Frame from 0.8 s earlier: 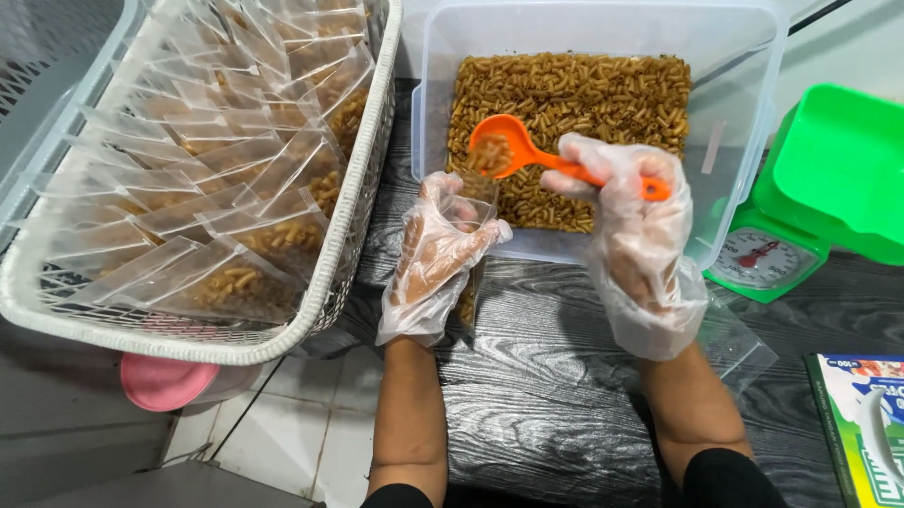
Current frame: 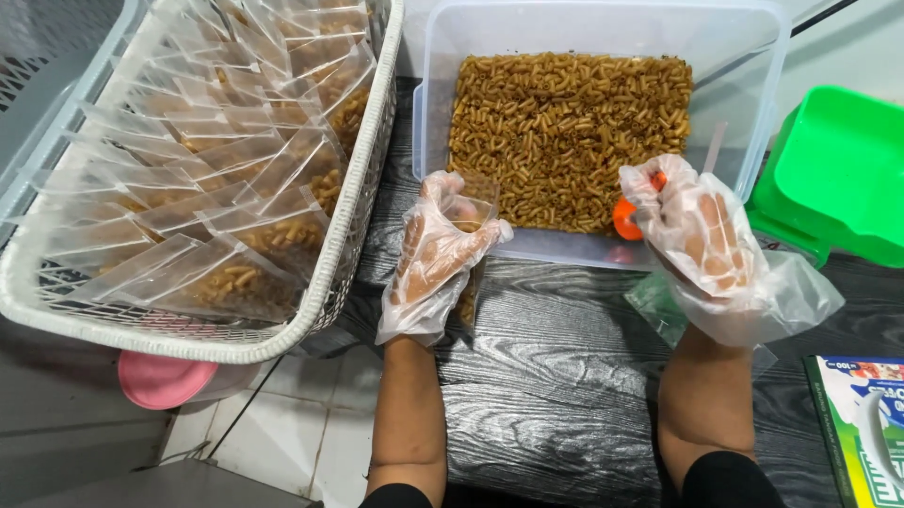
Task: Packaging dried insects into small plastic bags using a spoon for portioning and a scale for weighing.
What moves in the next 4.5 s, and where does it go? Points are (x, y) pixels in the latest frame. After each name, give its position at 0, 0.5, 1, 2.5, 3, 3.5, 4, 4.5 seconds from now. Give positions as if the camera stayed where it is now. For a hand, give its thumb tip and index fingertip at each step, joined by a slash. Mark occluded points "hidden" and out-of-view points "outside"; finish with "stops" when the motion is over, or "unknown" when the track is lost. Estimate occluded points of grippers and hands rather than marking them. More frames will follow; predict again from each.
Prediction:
orange plastic spoon: (634, 212) (543, 208) (480, 194) (539, 153) (497, 170) (555, 211) (486, 194) (523, 181)
right hand: (637, 180)/(642, 185) (544, 192)/(556, 188) (491, 197)/(496, 202) (621, 152)/(614, 155) (559, 214)/(555, 226) (556, 198)/(567, 190) (499, 204)/(507, 203) (572, 149)/(571, 161)

